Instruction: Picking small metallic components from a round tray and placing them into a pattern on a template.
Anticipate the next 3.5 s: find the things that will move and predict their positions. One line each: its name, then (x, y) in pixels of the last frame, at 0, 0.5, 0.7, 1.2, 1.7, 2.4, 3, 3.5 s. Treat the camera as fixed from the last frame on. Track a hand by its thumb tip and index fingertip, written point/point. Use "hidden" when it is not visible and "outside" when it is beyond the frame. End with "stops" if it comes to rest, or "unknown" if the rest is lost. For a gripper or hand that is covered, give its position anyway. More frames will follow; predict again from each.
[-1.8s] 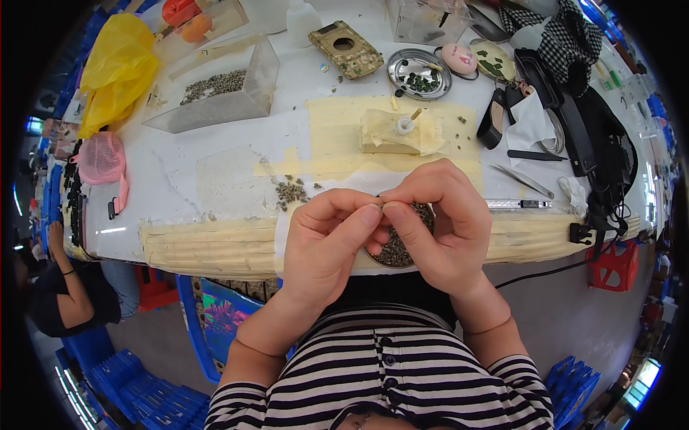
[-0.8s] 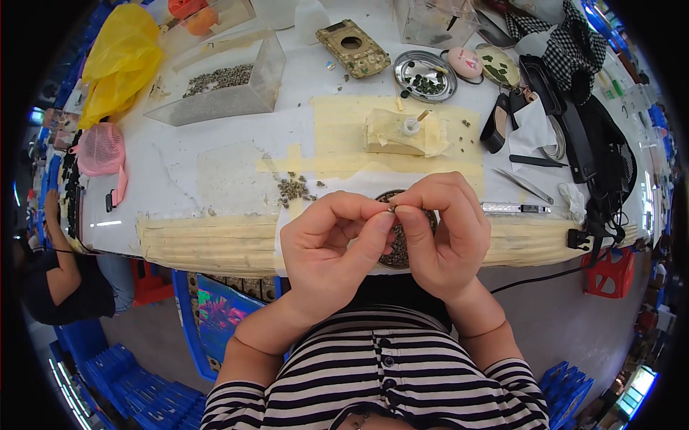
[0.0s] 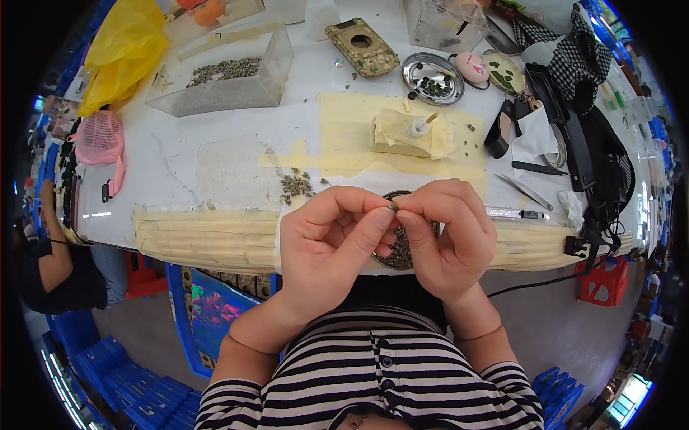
small metal component: (392, 206) (385, 219) (385, 222) (385, 220) (387, 212) (378, 221) (384, 220) (401, 230)
small metal insert piece: hidden hidden hidden hidden hidden hidden (387, 220) (463, 189)
left hand: (382, 217)/(384, 204) (375, 223)/(376, 215) (375, 223)/(375, 218) (375, 221)/(377, 210) (377, 224)/(376, 212) (368, 226)/(367, 224) (373, 226)/(374, 219) (391, 233)/(391, 228)
right hand: (396, 210)/(405, 200) (388, 226)/(395, 213) (389, 229)/(393, 216) (390, 226)/(397, 213) (394, 217)/(401, 206) (389, 222)/(391, 211) (394, 220)/(397, 211) (480, 200)/(481, 194)

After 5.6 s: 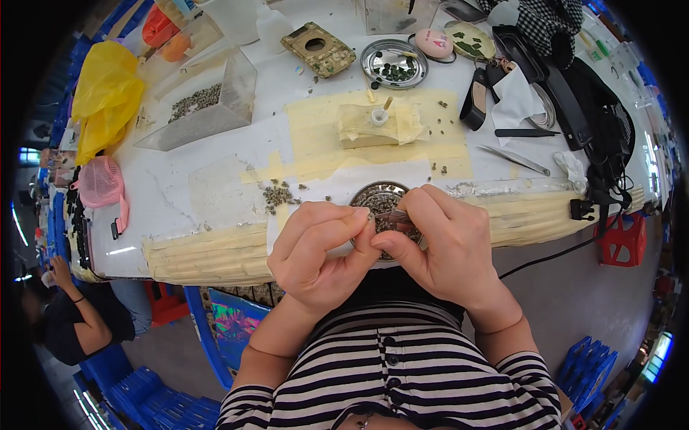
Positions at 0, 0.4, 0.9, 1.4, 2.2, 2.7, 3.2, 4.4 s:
silver utility knife: (398, 218) (398, 218) (397, 218) (395, 217) (396, 217) (442, 185) (509, 176) (518, 176)
small metal component: (370, 215) (370, 216) (369, 214) (369, 215) (368, 215) (340, 198) (333, 198) (359, 219)
right hand: (371, 243)/(402, 214) (370, 243)/(403, 215) (367, 245)/(399, 216) (365, 245)/(397, 214) (367, 246)/(401, 217) (436, 192)/(439, 185) (509, 174)/(506, 164) (447, 170)/(455, 165)

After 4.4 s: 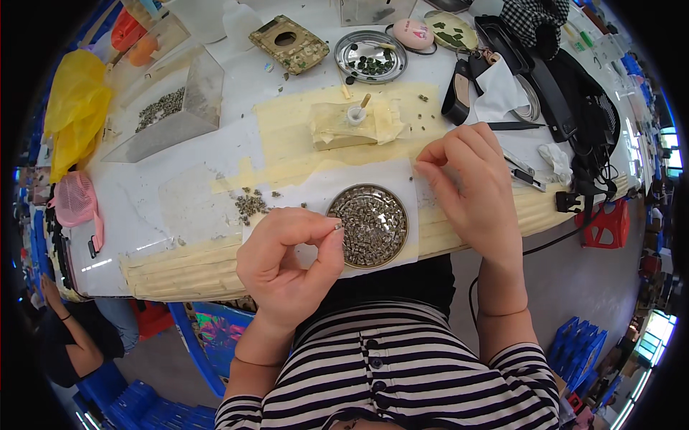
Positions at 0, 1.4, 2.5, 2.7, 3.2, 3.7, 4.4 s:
small metal component: (339, 226) (367, 229) (345, 214) (346, 215) (332, 215) (332, 218) (353, 220)
small metal insert piece: (428, 168) (428, 168) (428, 168) (428, 168) (428, 168) (427, 170) (389, 207)
small metal insert piece: (416, 163) (371, 230) (357, 223) (357, 226) (454, 145) (452, 147) (450, 150)
left hand: (335, 235)/(327, 227) (359, 236)/(356, 228) (344, 233)/(334, 218) (345, 235)/(335, 220) (328, 228)/(320, 218) (329, 233)/(321, 220) (350, 233)/(343, 221)
right hand: (431, 168)/(439, 163) (380, 224)/(376, 216) (372, 232)/(368, 214) (371, 233)/(368, 217) (464, 154)/(466, 147) (439, 172)/(445, 165) (404, 209)/(395, 197)

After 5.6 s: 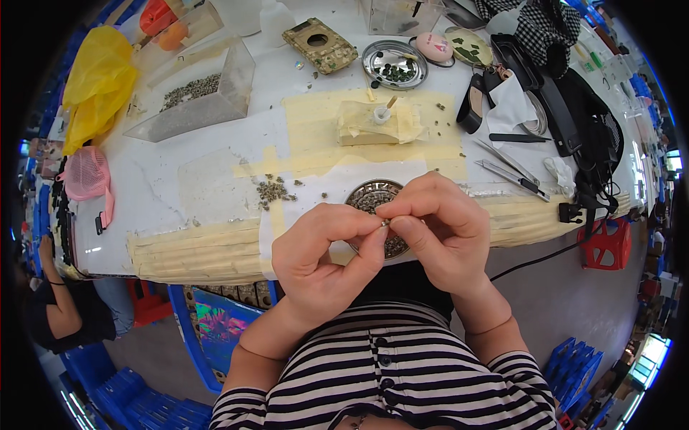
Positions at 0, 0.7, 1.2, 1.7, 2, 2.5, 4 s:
small metal component: (383, 224) (372, 207) (375, 204) (378, 210) (380, 210) (379, 213) (384, 226)
small metal insert piece: (388, 220) (372, 206) (374, 203) (376, 209) (379, 210) (379, 212) (384, 224)
left hand: (377, 233)/(372, 224) (368, 219)/(362, 211) (368, 220)/(369, 205) (369, 221)/(374, 206) (371, 224)/(375, 209) (371, 227)/(374, 212) (375, 234)/(376, 226)

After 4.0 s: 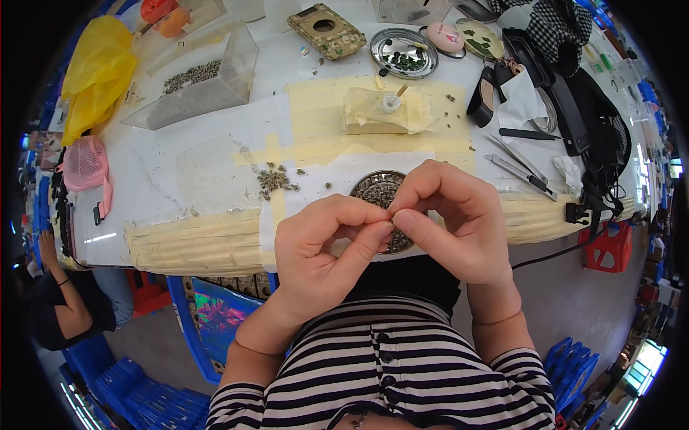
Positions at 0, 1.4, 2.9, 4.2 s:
right hand: (400, 214)/(401, 208) (391, 227)/(398, 209) stops

